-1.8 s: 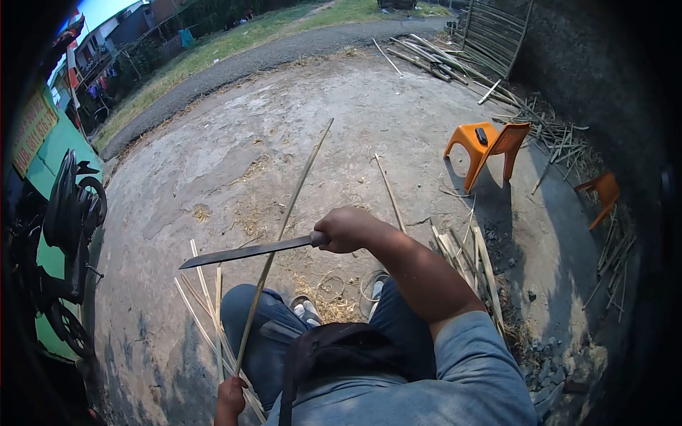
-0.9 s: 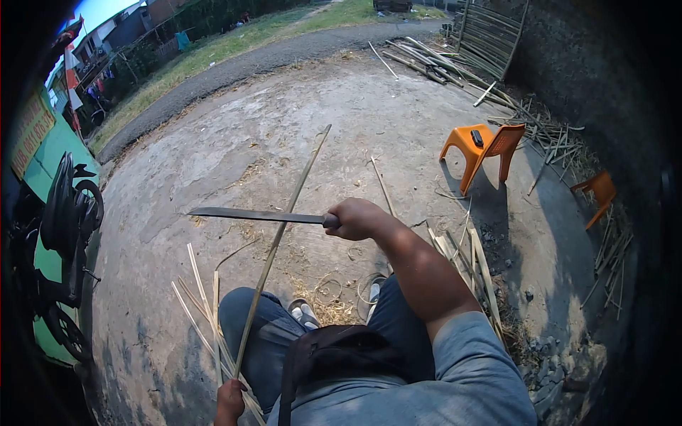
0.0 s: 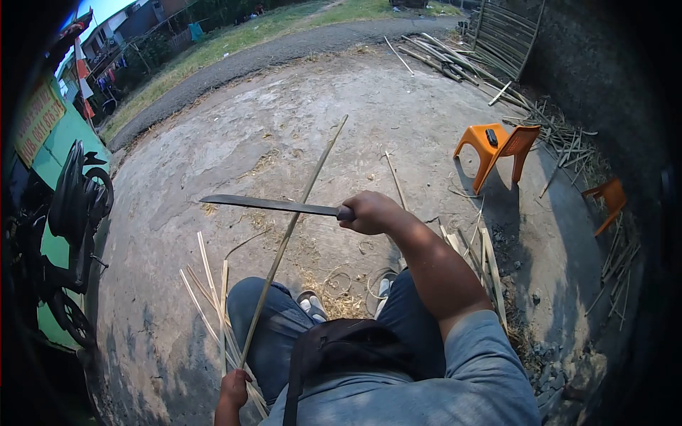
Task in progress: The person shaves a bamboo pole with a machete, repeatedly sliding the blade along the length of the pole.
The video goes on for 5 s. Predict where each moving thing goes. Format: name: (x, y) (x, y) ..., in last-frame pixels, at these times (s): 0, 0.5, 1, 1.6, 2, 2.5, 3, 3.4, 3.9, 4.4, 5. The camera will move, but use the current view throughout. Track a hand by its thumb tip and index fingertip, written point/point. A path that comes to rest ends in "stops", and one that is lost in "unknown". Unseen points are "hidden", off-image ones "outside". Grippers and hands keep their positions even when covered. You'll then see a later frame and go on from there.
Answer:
machete: (277, 204) (266, 237) (269, 234) (286, 194) (284, 182) (271, 233) (285, 185) (294, 169) (268, 236) (295, 168) (287, 181)
long bamboo strip: (289, 231) (288, 230) (288, 232) (289, 235) (286, 228) (284, 226) (278, 223) (278, 222) (274, 223) stops
right hand: (344, 225)/(345, 218) (336, 240)/(337, 232) (340, 239)/(340, 232) (347, 224)/(348, 216) (344, 217)/(346, 211) (341, 231)/(342, 224) (350, 215)/(350, 208) (354, 205)/(358, 199) (339, 234)/(340, 228) (349, 212)/(352, 206) (345, 220)/(346, 212)

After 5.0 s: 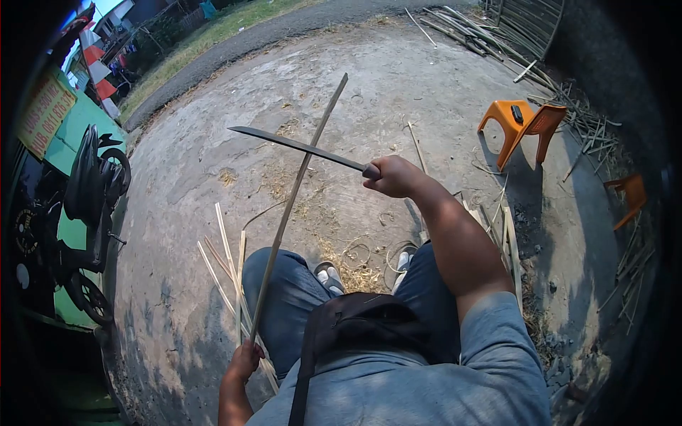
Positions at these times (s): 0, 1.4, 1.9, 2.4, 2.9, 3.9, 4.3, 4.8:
machete: (305, 148) (302, 155) (287, 222) (295, 175) (305, 159) (275, 251) (279, 206) (275, 227)
long bamboo strip: (292, 196) (293, 195) (316, 200) (309, 199) (307, 207) (303, 199) stops
left hand: (244, 335)/(262, 357) (244, 337)/(259, 355) (258, 344)/(267, 359) stops
right hand: (365, 188)/(366, 181) (365, 190)/(365, 183) (359, 214)/(360, 205) (363, 201)/(363, 193) (362, 194)/(364, 186) (344, 235)/(346, 226) (352, 217)/(353, 208) (348, 220)/(348, 215)

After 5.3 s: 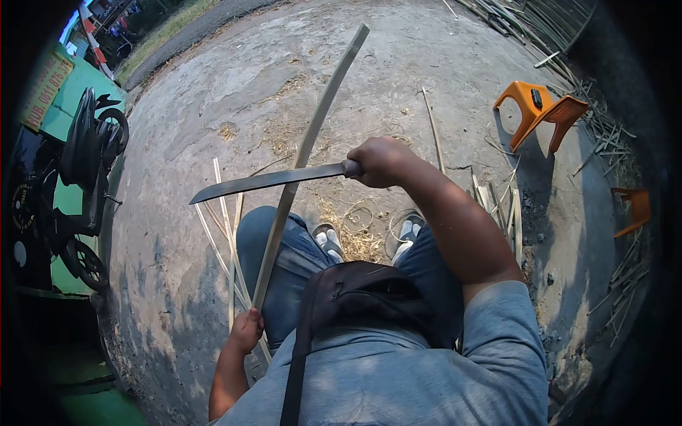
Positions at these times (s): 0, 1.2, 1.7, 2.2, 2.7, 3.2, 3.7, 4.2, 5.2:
machete: (275, 178) (277, 160) (277, 155) (273, 178) (276, 173) (284, 148) (288, 138) (275, 174) (298, 114)
right hand: (361, 176)/(358, 173) (357, 166)/(360, 162) (357, 167)/(360, 162) (355, 175)/(356, 170) (359, 165)/(362, 162) (364, 165)/(364, 159) (364, 155)/(366, 152) (361, 168)/(361, 163) (376, 150)/(375, 145)

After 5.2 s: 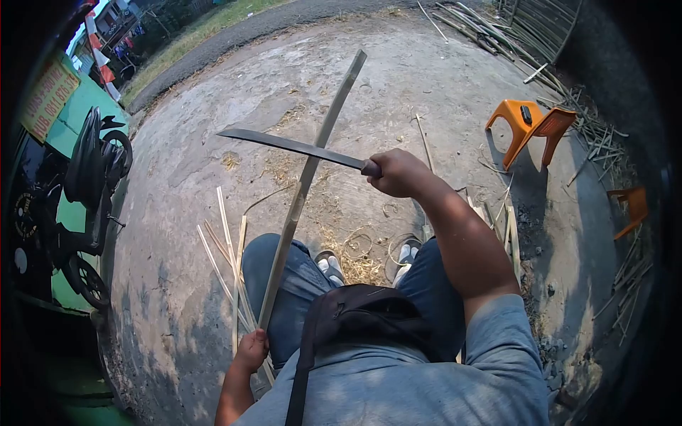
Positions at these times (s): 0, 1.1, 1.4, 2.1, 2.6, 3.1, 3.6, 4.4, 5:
machete: (299, 147) (267, 216) (300, 138) (311, 123) (267, 214) (283, 187) (309, 142) (288, 195) (300, 145)
right hand: (371, 179)/(371, 174) (337, 207)/(347, 191) (354, 170)/(368, 162) (363, 156)/(375, 152) (334, 207)/(346, 193) (345, 194)/(359, 182) (362, 169)/(373, 162) (354, 196)/(366, 183) (357, 177)/(373, 167)

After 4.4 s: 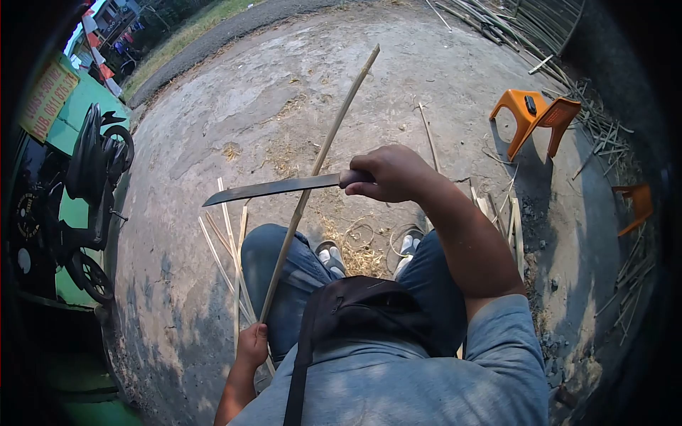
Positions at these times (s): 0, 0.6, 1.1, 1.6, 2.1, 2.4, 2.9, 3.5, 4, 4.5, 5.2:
machete: (283, 185) (296, 134) (324, 106) (279, 191) (279, 177) (284, 154) (273, 203) (274, 188) (289, 137) (287, 138) (291, 129)
right hand: (351, 187)/(364, 173) (355, 167)/(372, 156) (380, 146)/(384, 142) (357, 170)/(363, 167) (358, 173)/(364, 168) (364, 156)/(368, 156) (353, 177)/(354, 175) (357, 174)/(359, 172) (363, 158)/(366, 155) (367, 156)/(368, 155) (362, 150)/(370, 152)

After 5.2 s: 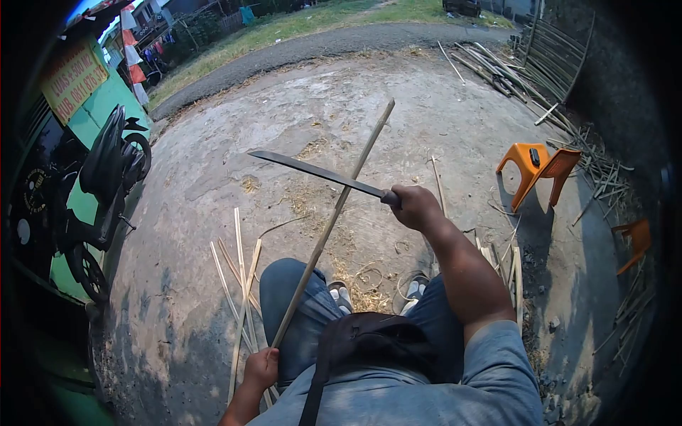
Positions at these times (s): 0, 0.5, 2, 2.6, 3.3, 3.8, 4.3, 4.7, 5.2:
machete: (325, 174) (303, 230) (302, 223) (300, 237) (302, 230) (320, 183) (343, 157) (307, 237) (320, 189)
right hand: (386, 199)/(392, 201) (378, 218)/(385, 216) (376, 215)/(384, 214) (373, 221)/(382, 220) (379, 217)/(382, 216) (391, 207)/(393, 204) (400, 195)/(403, 196) (383, 222)/(385, 220) (390, 209)/(391, 208)

